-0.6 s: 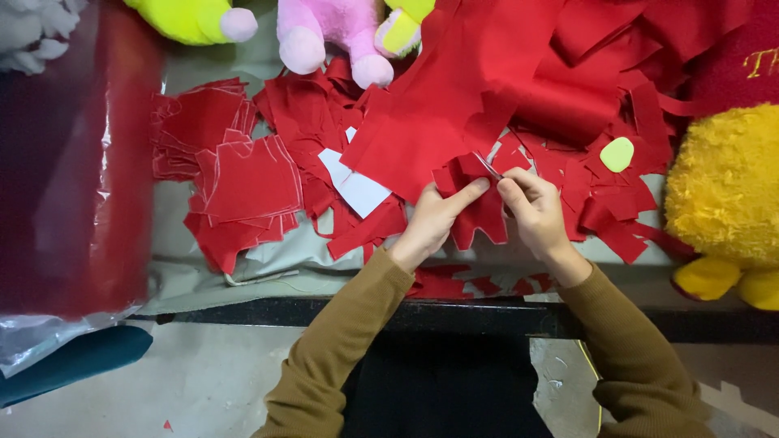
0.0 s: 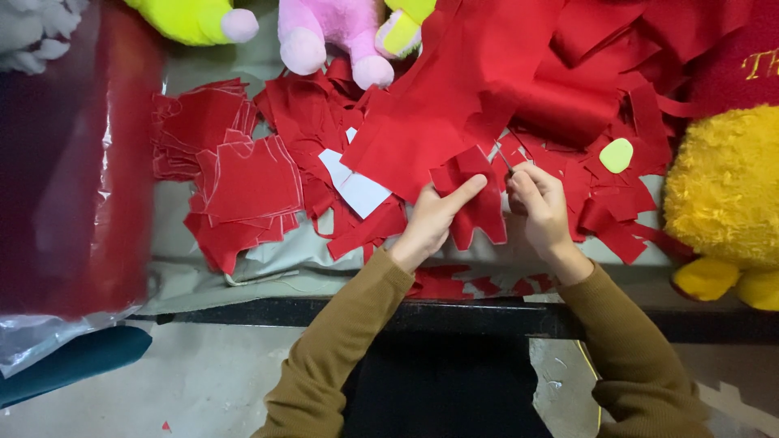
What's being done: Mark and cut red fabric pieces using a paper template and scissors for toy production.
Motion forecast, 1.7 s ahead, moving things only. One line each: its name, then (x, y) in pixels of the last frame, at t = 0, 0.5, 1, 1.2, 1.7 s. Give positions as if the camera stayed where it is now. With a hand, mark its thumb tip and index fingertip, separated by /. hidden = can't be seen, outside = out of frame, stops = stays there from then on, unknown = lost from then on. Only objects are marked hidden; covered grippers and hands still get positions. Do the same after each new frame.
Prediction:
small metal scissors: (509, 167) (511, 156) (504, 169) (491, 175) (488, 181)
chalk-marked red fabric piece: (472, 195) (462, 173) (464, 179) (454, 176) (452, 179)
left hand: (490, 175)/(476, 175) (456, 147)/(444, 161) (489, 174)/(466, 163) (476, 166)/(454, 154) (478, 171)/(455, 157)
right hand: (515, 171)/(505, 191) (513, 172)/(503, 181) (489, 182)/(490, 188) stops

